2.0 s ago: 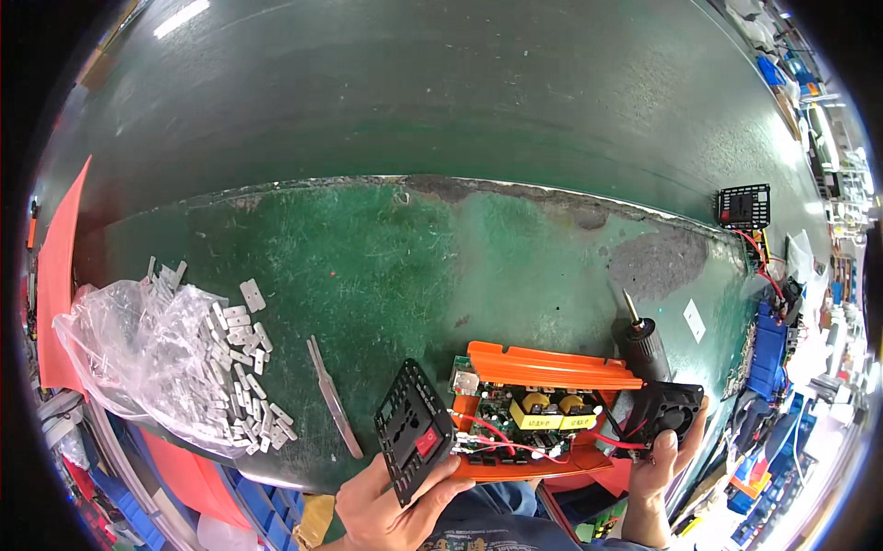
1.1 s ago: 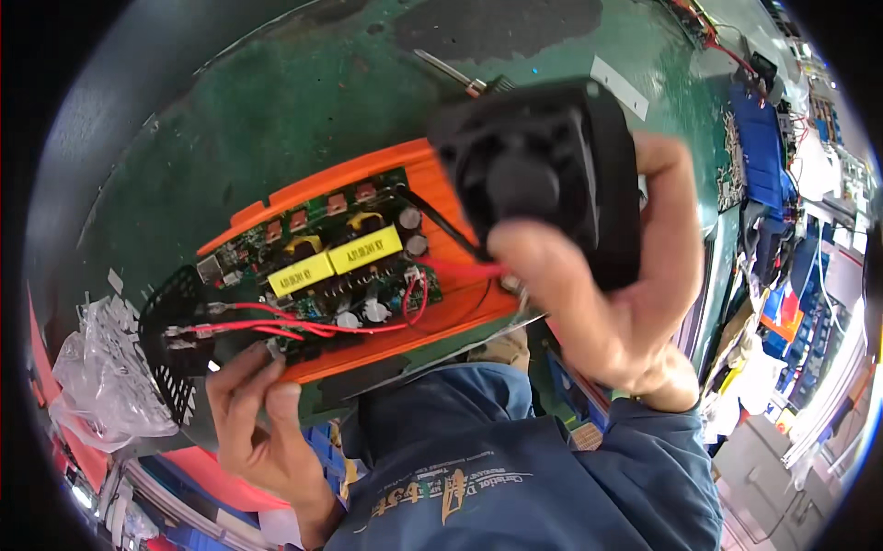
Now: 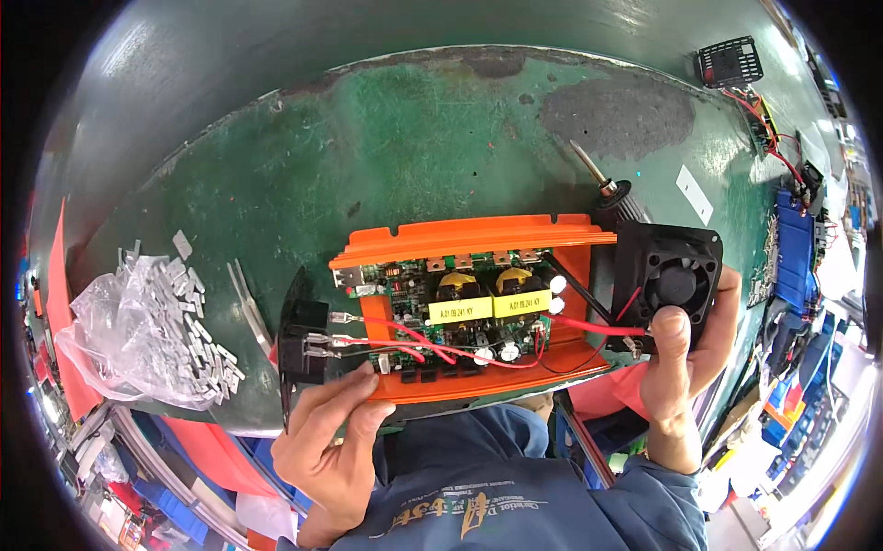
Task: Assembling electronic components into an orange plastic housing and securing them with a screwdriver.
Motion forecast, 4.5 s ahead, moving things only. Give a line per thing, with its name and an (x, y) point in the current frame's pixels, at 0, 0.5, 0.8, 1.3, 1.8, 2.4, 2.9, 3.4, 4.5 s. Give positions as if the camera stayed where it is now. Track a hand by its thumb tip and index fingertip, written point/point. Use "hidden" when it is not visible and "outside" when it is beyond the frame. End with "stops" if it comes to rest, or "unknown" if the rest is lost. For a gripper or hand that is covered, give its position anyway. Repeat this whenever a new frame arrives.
orange housing with circuit board and wired end panels: (476, 309) (479, 308) (450, 286) (445, 267) (462, 277) (472, 275) (467, 299) (467, 295) (444, 264)
left hand: (380, 402)/(362, 379) (380, 397)/(365, 380) (326, 375)/(319, 359) (353, 380)/(340, 362) (370, 389)/(357, 369) (424, 370)/(426, 353) (429, 400)/(426, 372) (428, 392)/(425, 372) (386, 357)/(383, 343)
right hand: (649, 314)/(683, 265) (661, 304)/(692, 266) (578, 267)/(646, 206) (750, 274)/(752, 269) (750, 257)/(759, 251) (510, 396)/(514, 391) (477, 386)/(501, 393) (471, 381)/(515, 376) (761, 262)/(764, 253)

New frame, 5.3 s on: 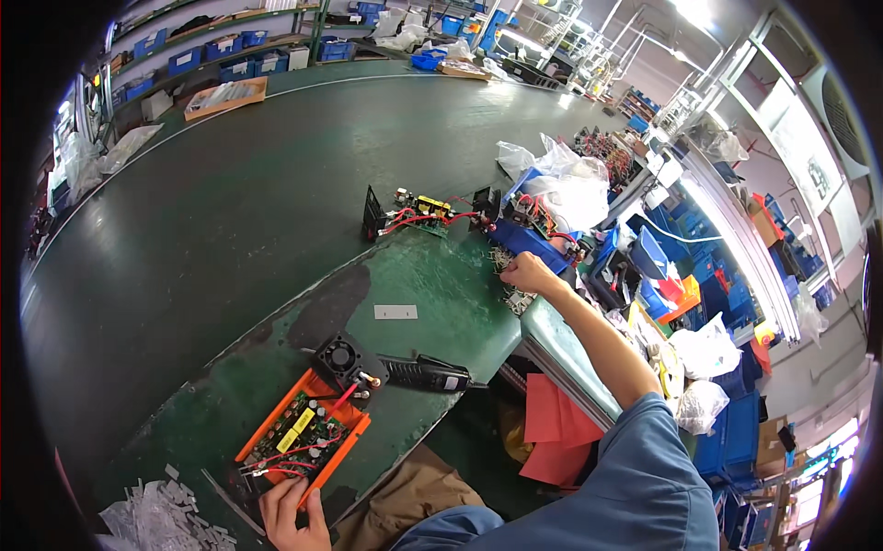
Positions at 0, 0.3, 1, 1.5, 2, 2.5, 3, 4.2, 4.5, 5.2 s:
orange housing with circuit board and wired end panels: (302, 434) (301, 439) (312, 444) (313, 444) (304, 440) (314, 444) (307, 440) (315, 464) (313, 479) (319, 424)
black electric screwdriver: (414, 373) (414, 373) (414, 373) (414, 373) (414, 373) (414, 373) (414, 373) (379, 371) (444, 305) (447, 303)
gray rectangular insulating pad: (396, 311) (396, 311) (396, 311) (396, 311) (396, 311) (396, 311) (396, 311) hidden hidden (404, 446)
left hand: (312, 492)/(300, 485) (309, 503)/(297, 492) (316, 514)/(304, 498) (317, 517)/(308, 497) (313, 511)/(304, 494) outside/(372, 550) (269, 461)/(253, 431) (344, 506)/(326, 514) (345, 533)/(321, 529) (369, 491)/(330, 454)
right hand: (496, 277)/(503, 278) (479, 285)/(481, 276) (346, 502)/(345, 493) (341, 503)/(344, 495) (351, 471)/(321, 464) (366, 450)/(350, 450) (379, 519)/(362, 494) (420, 392)/(419, 379) (480, 339)/(483, 329) (413, 472)/(421, 455)

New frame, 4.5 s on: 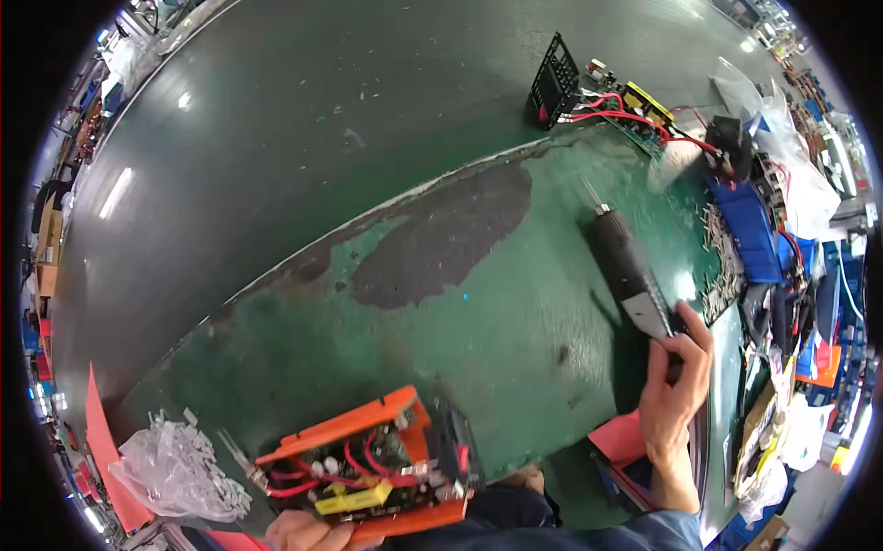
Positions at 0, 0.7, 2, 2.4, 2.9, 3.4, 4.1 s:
orange housing with circuit board and wired end panels: (356, 471) (372, 462) (380, 447) (390, 434) stops
gray rectangular insulating pad: hidden (490, 484) (355, 489) (376, 473) hidden hidden hidden
left hand: (373, 534)/(346, 529) outside/(379, 496) (351, 492)/(345, 496) (356, 493)/(349, 490) (351, 502)/(347, 504) (383, 494)/(377, 495) (398, 481)/(393, 477)
right hand: (651, 343)/(665, 340) (483, 528)/(505, 522) (697, 332)/(712, 312) (699, 260)/(704, 252) (694, 225)/(697, 218) (699, 221)/(700, 209) (694, 230)/(693, 221)

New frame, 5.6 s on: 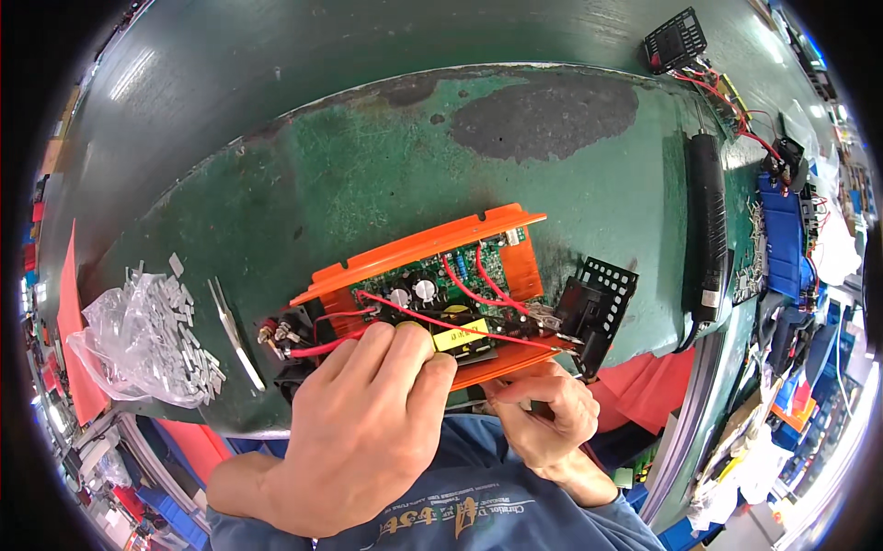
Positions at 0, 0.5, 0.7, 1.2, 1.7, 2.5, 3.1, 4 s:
left hand: (420, 394)/(424, 370) (423, 388)/(427, 363) (421, 386)/(428, 362) (449, 397)/(442, 363) outside (471, 533)/(492, 543) (387, 410)/(382, 395) (404, 405)/(399, 383)
right hand: (481, 387)/(505, 389) (476, 377)/(505, 387) (476, 371)/(523, 368) (484, 367)/(489, 341) (754, 254)/(755, 242) (736, 196)/(740, 188) (759, 218)/(761, 210) (447, 399)/(448, 392)

